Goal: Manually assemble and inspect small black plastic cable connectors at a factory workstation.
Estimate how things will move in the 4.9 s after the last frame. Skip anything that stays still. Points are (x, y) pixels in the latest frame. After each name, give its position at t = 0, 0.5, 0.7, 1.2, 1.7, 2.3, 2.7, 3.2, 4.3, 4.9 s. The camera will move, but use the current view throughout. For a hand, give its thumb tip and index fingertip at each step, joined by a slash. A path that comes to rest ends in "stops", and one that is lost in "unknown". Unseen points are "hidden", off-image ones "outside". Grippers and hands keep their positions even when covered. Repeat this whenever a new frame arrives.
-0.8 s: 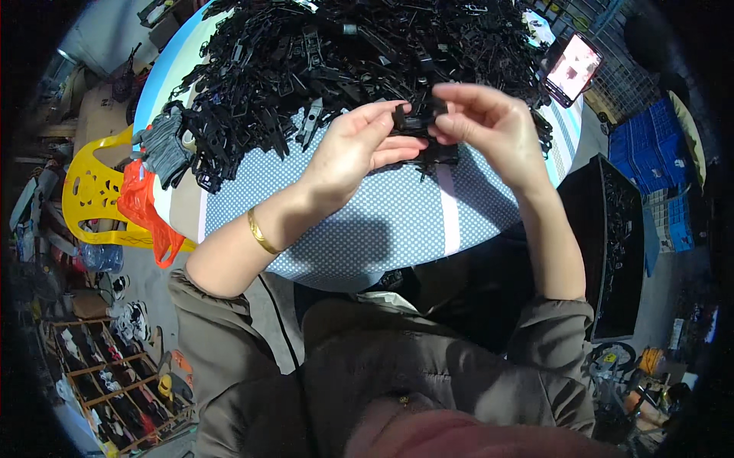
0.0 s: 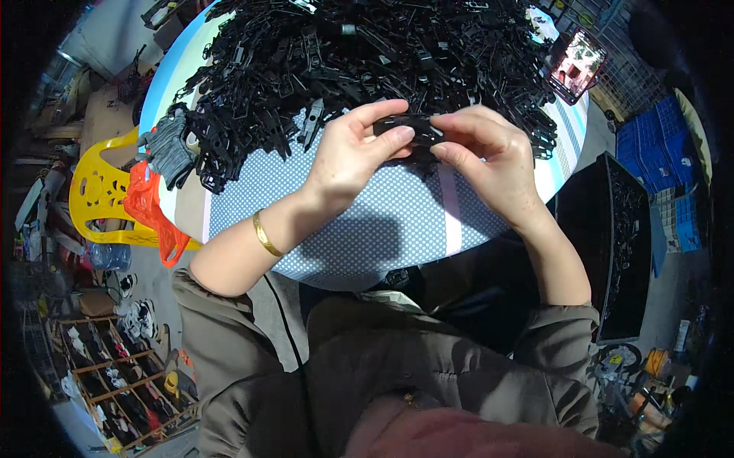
black plastic connector: (408, 129) (426, 141) (462, 242) hidden hidden hidden hidden hidden hidden hidden
black plastic connector: hidden hidden hidden (352, 97) (354, 88) (413, 124) (412, 127) (425, 155) (432, 181) (412, 151)
black plastic connector frame: hidden hidden hidden (446, 152) (439, 135) hidden hidden hidden hidden hidden
black plastic connector cover: hidden hidden hidden hidden hidden hidden hidden hidden (415, 66) (406, 145)
left hand: (398, 128)/(402, 108) (417, 150)/(426, 117) (374, 125)/(362, 91) (331, 101)/(344, 79) (332, 87)/(347, 71) (403, 134)/(413, 108) (400, 124)/(410, 109) (428, 160)/(433, 146) (433, 171)/(439, 169) (408, 154)/(421, 147)
right hand: (441, 148)/(434, 119) (451, 163)/(444, 143) (484, 238)/(475, 221) (459, 167)/(457, 148) (448, 154)/(441, 125) (434, 134)/(431, 109) (428, 141)/(426, 117) (443, 116)/(436, 107) (422, 71)/(420, 58) (425, 169)/(418, 143)

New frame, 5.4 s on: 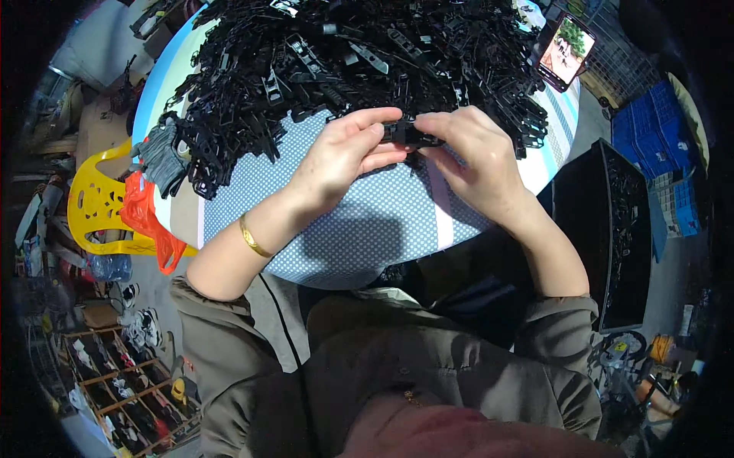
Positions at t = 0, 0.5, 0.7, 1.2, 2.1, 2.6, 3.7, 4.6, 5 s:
black plastic connector: (407, 133) (395, 133) (387, 132) (405, 143) hidden hidden hidden hidden hidden
black plastic connector: hidden hidden hidden hidden hidden (317, 76) (407, 120) (435, 211) (436, 197)
black plastic connector frame: (393, 152) (393, 152) (393, 152) (393, 152) (393, 152) (358, 155) hidden hidden hidden
black plastic connector cover: hidden hidden hidden hidden hidden hidden hidden (342, 90) (409, 90)
left hand: (376, 124)/(395, 117) (392, 137)/(398, 117) (391, 135)/(397, 115) (402, 147)/(407, 107) (377, 128)/(396, 98) (337, 81)/(332, 64) (383, 121)/(394, 104) (435, 212)/(445, 199) (430, 187)/(441, 181)
right hand: (434, 151)/(424, 125) (423, 156)/(414, 132) (417, 159)/(410, 134) (424, 156)/(416, 131) (424, 136)/(422, 121) (390, 162)/(381, 142) (426, 129)/(431, 126) (358, 97)/(365, 85) (404, 111)/(401, 68)

